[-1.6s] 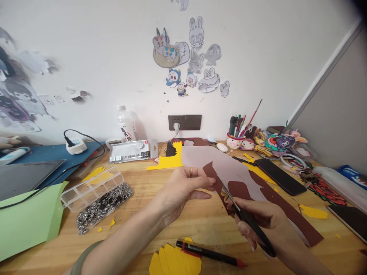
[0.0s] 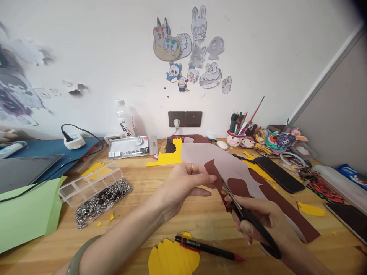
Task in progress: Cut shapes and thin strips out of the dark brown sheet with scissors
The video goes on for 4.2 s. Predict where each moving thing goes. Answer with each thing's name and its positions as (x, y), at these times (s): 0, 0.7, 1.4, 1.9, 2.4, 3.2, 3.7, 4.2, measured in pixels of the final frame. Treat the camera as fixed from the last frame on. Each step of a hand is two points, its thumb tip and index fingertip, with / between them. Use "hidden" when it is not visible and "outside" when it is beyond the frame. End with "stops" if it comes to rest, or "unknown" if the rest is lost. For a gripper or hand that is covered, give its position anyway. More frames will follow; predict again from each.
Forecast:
small dark brown paper piece: (220, 185) (219, 184) (221, 186) (220, 188) (222, 191) (223, 192) (224, 193) (218, 202)
left hand: (220, 177)/(217, 181) (218, 177)/(216, 181) (220, 180)/(217, 184) (218, 176)/(212, 182) (220, 180)/(216, 182) (222, 183)/(219, 185) stops
right hand: (234, 220)/(220, 206) (229, 220)/(217, 201) (228, 219)/(218, 198) (226, 219)/(215, 201) (227, 220)/(218, 201) (227, 219)/(216, 202) (227, 216)/(218, 198) (241, 217)/(221, 204)

